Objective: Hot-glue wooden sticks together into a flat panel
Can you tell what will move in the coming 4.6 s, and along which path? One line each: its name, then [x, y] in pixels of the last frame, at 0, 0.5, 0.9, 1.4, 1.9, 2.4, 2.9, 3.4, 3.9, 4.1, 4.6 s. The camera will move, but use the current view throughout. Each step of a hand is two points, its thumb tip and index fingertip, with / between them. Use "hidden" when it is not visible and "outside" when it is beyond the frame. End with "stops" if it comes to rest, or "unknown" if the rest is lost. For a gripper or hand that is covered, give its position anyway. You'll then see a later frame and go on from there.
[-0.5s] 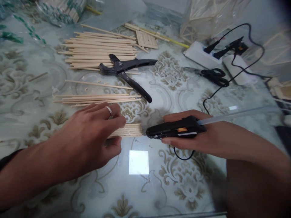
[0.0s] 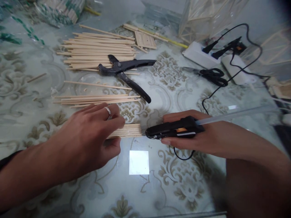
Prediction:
black hot glue gun: [176, 128] [181, 118] [183, 101] [181, 107] stops
flat panel of wooden sticks: [121, 131] [121, 132] [119, 131] [118, 131] [118, 131] [101, 132] stops
left hand: [115, 131]/[118, 134] [116, 131]/[118, 134] [112, 132]/[116, 133] [112, 132]/[116, 132] [111, 131]/[117, 132] [68, 139]/[85, 129] [73, 133]/[83, 134] [71, 130]/[80, 138] [76, 133]/[77, 142] [76, 132]/[76, 143] [81, 132]/[79, 141]
right hand: [160, 137]/[168, 139] [161, 125]/[163, 125] [174, 110]/[186, 106] [136, 141]/[133, 126] [140, 134]/[132, 129] [140, 131]/[132, 130] [139, 131]/[133, 129] [138, 133]/[133, 131] [136, 132]/[134, 130] [134, 133]/[132, 129] [131, 133]/[126, 128]

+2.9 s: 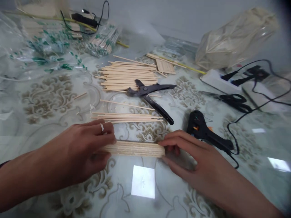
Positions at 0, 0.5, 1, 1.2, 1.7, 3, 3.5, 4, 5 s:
flat panel of wooden sticks: [128, 148] [130, 148] [129, 149] [130, 149] [129, 149] [133, 148] stops
left hand: [107, 146]/[114, 148] [106, 143]/[112, 151] [110, 146]/[110, 155] [110, 146]/[109, 156] [113, 146]/[112, 154] [111, 147]/[129, 153] [111, 142]/[130, 152] [108, 141]/[127, 150] [112, 147]/[128, 151]
right hand: [165, 152]/[160, 149] [164, 153]/[159, 151] [161, 152]/[160, 150] [159, 153]/[158, 149] [157, 152]/[152, 147] [156, 151]/[153, 146] [162, 151]/[152, 147] [171, 153]/[153, 147] [169, 152]/[154, 146]

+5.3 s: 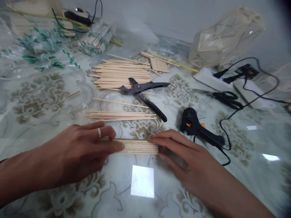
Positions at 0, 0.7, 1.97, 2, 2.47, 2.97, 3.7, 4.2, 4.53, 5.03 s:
left hand: [104, 146]/[124, 148] [90, 151]/[120, 152] [80, 144]/[105, 153] [79, 144]/[104, 153] [81, 138]/[103, 155] [99, 150]/[99, 144] [92, 146]/[97, 156] [92, 146]/[102, 154] [93, 146]/[103, 151] [94, 146]/[100, 155]
right hand: [161, 148]/[148, 144] [161, 148]/[148, 145] [159, 149]/[151, 144] [159, 149]/[151, 144] [159, 148]/[154, 144] [159, 151]/[153, 144] [157, 150]/[152, 147] stops

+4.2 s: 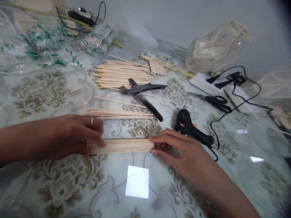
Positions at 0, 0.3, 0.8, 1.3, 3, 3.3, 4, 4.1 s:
right hand: [153, 147]/[148, 144] [155, 147]/[147, 144] [155, 146]/[148, 143] [155, 147]/[149, 145] [147, 149]/[153, 149] stops

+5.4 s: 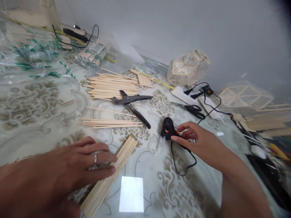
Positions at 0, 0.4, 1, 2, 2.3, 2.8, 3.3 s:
black hot glue gun: [171, 132] [176, 131] [181, 120] [163, 132] [169, 138] [165, 138] [160, 141]
flat panel of wooden sticks: hidden [113, 178] [118, 169] [114, 178] [114, 178] stops
right hand: [169, 135]/[177, 132] [176, 135]/[180, 127] [176, 131]/[175, 133] [194, 142]/[169, 146] [179, 152]/[169, 138] [167, 140]/[165, 133] [153, 142]/[155, 135]

